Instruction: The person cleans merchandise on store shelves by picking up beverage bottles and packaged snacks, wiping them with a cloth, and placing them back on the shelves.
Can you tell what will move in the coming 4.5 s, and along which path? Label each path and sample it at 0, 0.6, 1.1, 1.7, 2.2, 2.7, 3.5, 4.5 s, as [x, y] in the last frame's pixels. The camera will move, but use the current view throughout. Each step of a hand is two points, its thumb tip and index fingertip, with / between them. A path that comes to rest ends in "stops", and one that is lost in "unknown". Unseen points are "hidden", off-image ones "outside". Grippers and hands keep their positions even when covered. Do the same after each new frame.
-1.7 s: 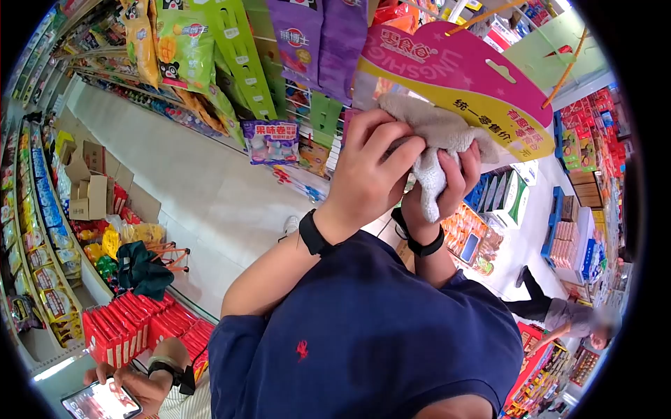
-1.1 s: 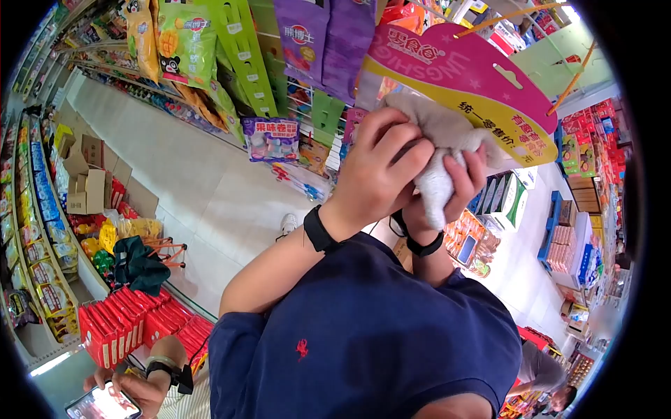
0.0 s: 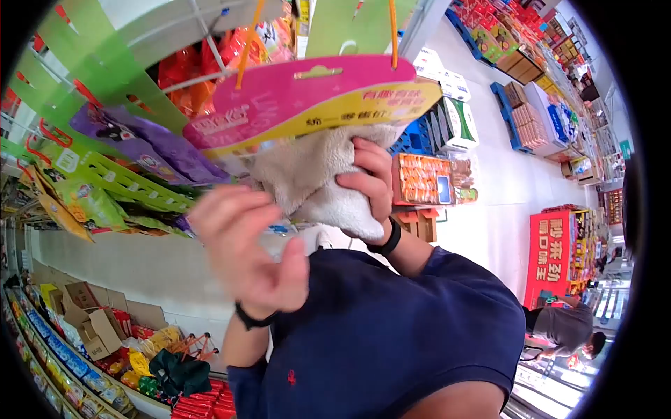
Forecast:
light grey cloth: [320, 176] [309, 175] [303, 174] [309, 174] [319, 170] [309, 182] [309, 169] [331, 225]
left hand: [294, 249]/[266, 206] [97, 379]/[30, 266] [111, 388]/[60, 313] [152, 399]/[114, 339] [298, 206]/[275, 170] [280, 214]/[258, 188] [287, 199]/[267, 174] [308, 263]/[306, 248]
right hand: [325, 192]/[335, 176] [322, 201]/[335, 171] [314, 191]/[334, 171] [326, 184]/[338, 167] [317, 178]/[352, 163] [319, 196]/[361, 177] [318, 173]/[343, 150] [340, 243]/[345, 230]

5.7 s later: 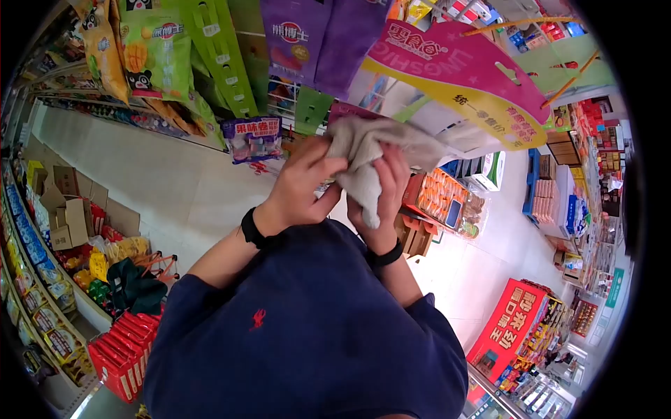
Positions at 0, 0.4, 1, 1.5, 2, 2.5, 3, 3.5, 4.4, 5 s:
light grey cloth: [367, 152] [356, 155] [341, 188] [341, 174] [339, 182] [403, 180] [386, 180] [359, 217] [242, 148] [278, 198]
left hand: [334, 180]/[345, 161] [330, 172]/[340, 155] [323, 202]/[330, 191] [328, 178]/[335, 167] [330, 190]/[333, 181] [391, 199]/[398, 177] [376, 198]/[380, 183] [347, 215]/[354, 200] [233, 176]/[235, 152] [266, 197]/[273, 187]
right hand: [346, 179]/[369, 151] [339, 183]/[354, 153] [333, 206]/[341, 185] [334, 182]/[345, 162] [336, 191]/[340, 172] [401, 195]/[411, 175] [379, 190]/[387, 174] [361, 216]/[371, 197] [243, 177]/[240, 144] [278, 209]/[281, 182]

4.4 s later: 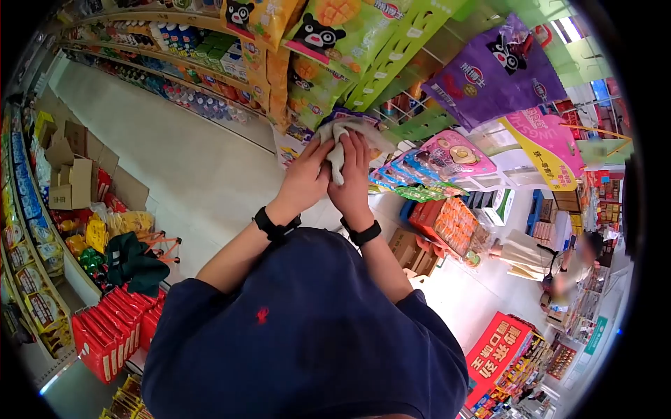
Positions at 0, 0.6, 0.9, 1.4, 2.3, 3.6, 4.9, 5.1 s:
light grey cloth: [341, 139] [354, 195] [421, 206] [466, 158] [399, 183] [389, 237] [379, 233] [375, 232]
left hand: [324, 164]/[332, 141] [342, 192]/[350, 184] [405, 206]/[414, 201] [446, 177]/[466, 157] [389, 189]/[397, 178] [387, 252]/[382, 250] [382, 232]/[377, 232] [374, 222]/[371, 223]
right hand: [330, 168]/[343, 135] [355, 206]/[362, 181] [408, 216]/[433, 201] [441, 181]/[473, 160] [390, 199]/[404, 179] [392, 247]/[391, 245] [380, 235]/[385, 218] [371, 233]/[376, 223]

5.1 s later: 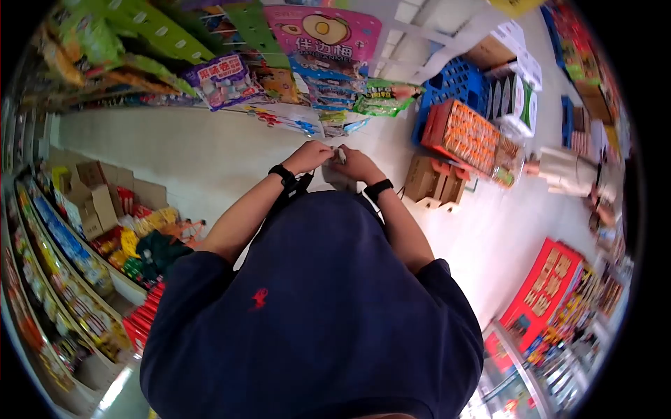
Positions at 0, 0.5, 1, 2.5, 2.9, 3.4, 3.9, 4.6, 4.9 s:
light grey cloth: [338, 166] [326, 195] [345, 174] [365, 239] [398, 211] [412, 193] [443, 185] [500, 44] [485, 14]
left hand: [330, 155]/[330, 156] [327, 129]/[334, 112] [336, 121]/[339, 117] [515, 265]/[575, 189] unknown
right hand: [332, 168]/[340, 155] [325, 196]/[336, 191] [343, 175]/[351, 171] [361, 217]/[367, 209] [400, 207]/[404, 202] [410, 197]/[413, 193] [443, 185]/[445, 180] [504, 50]/[494, 28] [482, 12]/outside

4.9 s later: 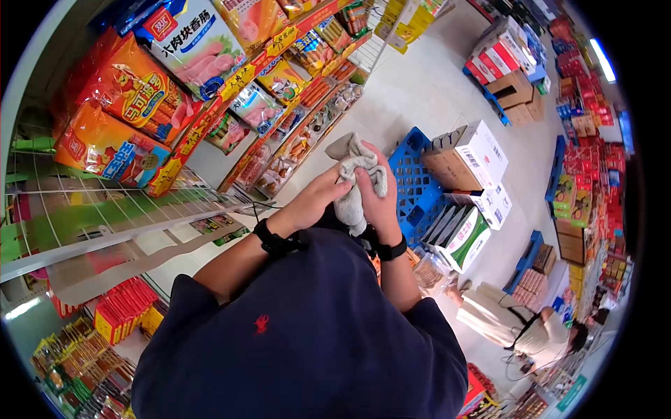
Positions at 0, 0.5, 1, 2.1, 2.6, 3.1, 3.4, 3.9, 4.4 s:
light grey cloth: [356, 176] [374, 89] [384, 68] [297, 95] [328, 56] [330, 82] [342, 86] [348, 83] [359, 83]
blue and white sausage pack: [257, 108] [257, 108] [264, 104] [294, 128] [307, 92] [278, 94] [264, 101] [249, 107] [265, 95]
left hand: [349, 184]/[362, 158] [269, 101]/[266, 100] [259, 94]/[255, 96] [308, 132]/[286, 113] [325, 105]/[289, 87] [304, 106]/[271, 94] [289, 116]/[265, 108] [257, 118]/[241, 115] [210, 138]/[269, 92]
right hand: [357, 171]/[363, 144] [378, 74]/[371, 61] [381, 57]/[371, 48] [310, 111]/[284, 91] [334, 70]/[320, 37] [343, 101]/[321, 73] [348, 99]/[321, 65] [358, 83]/[323, 73] [354, 72]/[325, 72]

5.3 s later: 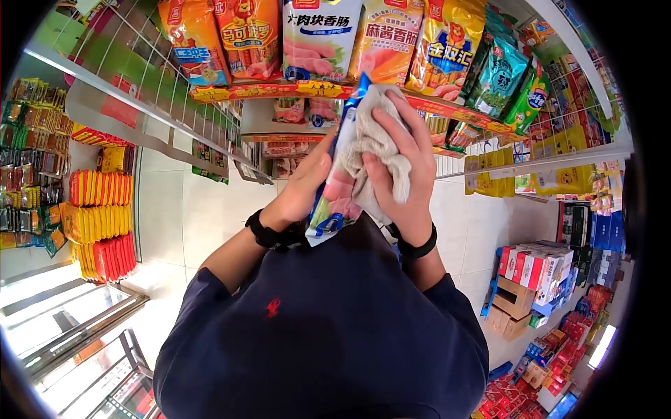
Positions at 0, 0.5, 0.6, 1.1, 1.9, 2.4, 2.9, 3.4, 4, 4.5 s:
light grey cloth: [377, 147] [370, 188] [377, 188] [374, 192] [363, 189] [373, 198] [369, 196] [371, 184] [366, 145] [445, 174]
blue and white sausage pack: [341, 168] [333, 144] [342, 148] [344, 157] [313, 117] [324, 120] stops
left hand: [327, 153]/[343, 122] [326, 170]/[316, 121] [340, 171]/[329, 122] [344, 178]/[343, 153] [312, 116]/[307, 102] [320, 116]/[316, 105] [321, 117]/[307, 96] [335, 131]/[330, 116] [350, 143]/[370, 133] [388, 124]/[387, 98]
right hand: [363, 156]/[375, 112] [363, 176]/[366, 135] [361, 179]/[371, 133] [362, 182]/[366, 150] [361, 173]/[359, 160] [372, 183]/[374, 170] [367, 182]/[370, 168] [367, 179]/[372, 159] [360, 160]/[373, 121] [447, 172]/[461, 156]

